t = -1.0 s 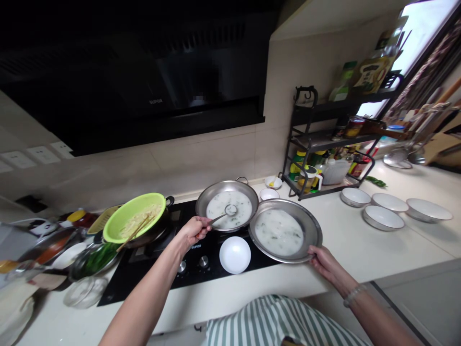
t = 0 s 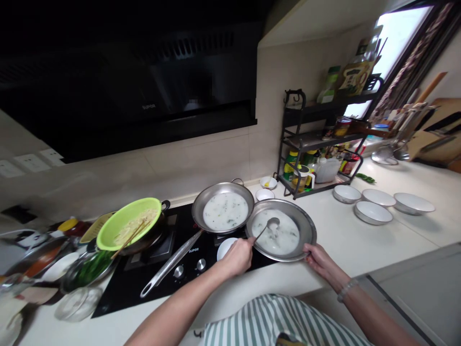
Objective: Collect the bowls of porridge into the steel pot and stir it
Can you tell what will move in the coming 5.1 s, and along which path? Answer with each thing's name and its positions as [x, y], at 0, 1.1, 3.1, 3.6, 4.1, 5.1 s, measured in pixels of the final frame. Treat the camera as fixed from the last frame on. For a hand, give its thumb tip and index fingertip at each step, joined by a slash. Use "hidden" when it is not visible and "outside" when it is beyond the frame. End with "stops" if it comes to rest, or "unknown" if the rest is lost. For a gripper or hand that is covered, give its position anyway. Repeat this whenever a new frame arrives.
metal spoon: hidden [220, 223] [263, 225] [219, 213] [222, 219] [231, 216]

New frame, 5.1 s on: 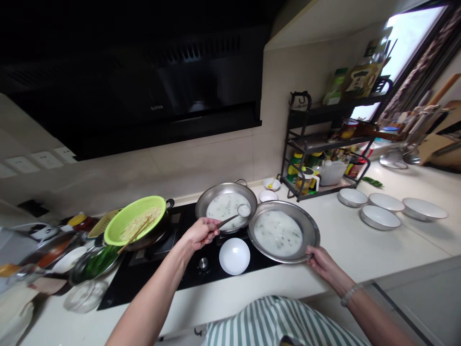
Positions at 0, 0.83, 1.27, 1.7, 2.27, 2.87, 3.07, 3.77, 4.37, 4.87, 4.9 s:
metal spoon: [234, 216] [262, 225] [223, 210] [219, 217] [220, 218] [223, 217] [231, 214] [224, 213] [219, 212] stops
left hand: [221, 228]/[223, 225] [247, 248]/[254, 241] [216, 223]/[219, 221] [214, 224]/[215, 225] [210, 226]/[211, 223] [213, 228]/[213, 224] [218, 228]/[221, 223] unknown

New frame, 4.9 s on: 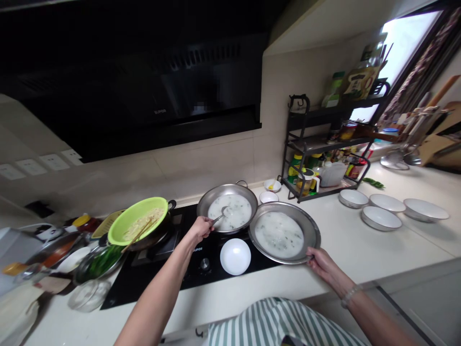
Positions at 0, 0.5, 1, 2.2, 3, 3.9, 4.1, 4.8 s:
metal spoon: [220, 216] [219, 218] [222, 219] hidden [221, 215] [220, 218] [222, 219] [247, 221]
left hand: [218, 221]/[216, 223] [213, 225]/[212, 224] [212, 228]/[213, 225] unknown

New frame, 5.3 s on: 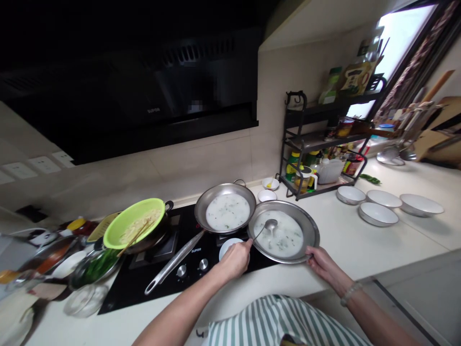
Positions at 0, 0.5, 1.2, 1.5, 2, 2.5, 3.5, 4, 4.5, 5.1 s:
metal spoon: [263, 230] [230, 210] [223, 217] [220, 217] [220, 218] [226, 216] [255, 217] [220, 218] [222, 218] [226, 218]
left hand: [246, 257]/[255, 244] [223, 226]/[226, 222] [220, 221]/[217, 223] [214, 224]/[213, 224] [213, 226]/[212, 225] [217, 227]/[218, 224] [240, 238]/[245, 230] [215, 229]/[219, 228] [216, 224]/[215, 224] [216, 228]/[216, 224]

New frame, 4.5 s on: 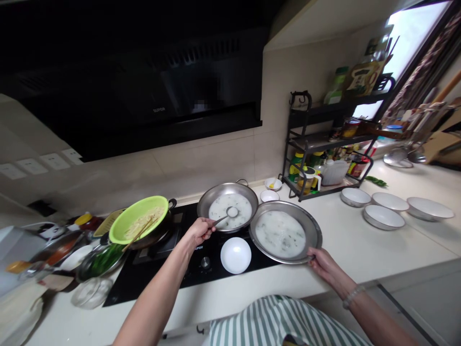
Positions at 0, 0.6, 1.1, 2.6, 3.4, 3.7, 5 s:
metal spoon: [224, 217] [228, 216] [244, 216] [224, 220] [230, 217] [241, 218] hidden
left hand: [218, 222]/[217, 222] [218, 226]/[218, 223] [232, 230]/[235, 226] [215, 232]/[221, 231] [220, 227]/[221, 225] [227, 231]/[231, 227] unknown

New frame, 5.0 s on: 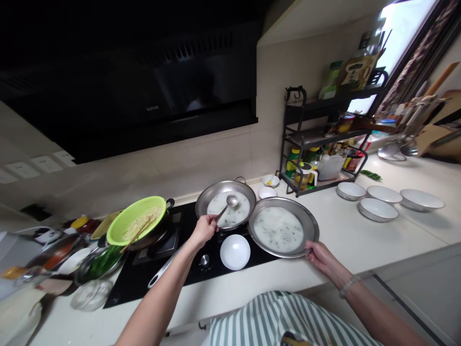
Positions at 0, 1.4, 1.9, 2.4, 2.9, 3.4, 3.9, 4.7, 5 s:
metal spoon: hidden [226, 213] [253, 224] [237, 218] [224, 214] [226, 216] [224, 217] [228, 214] [228, 213]

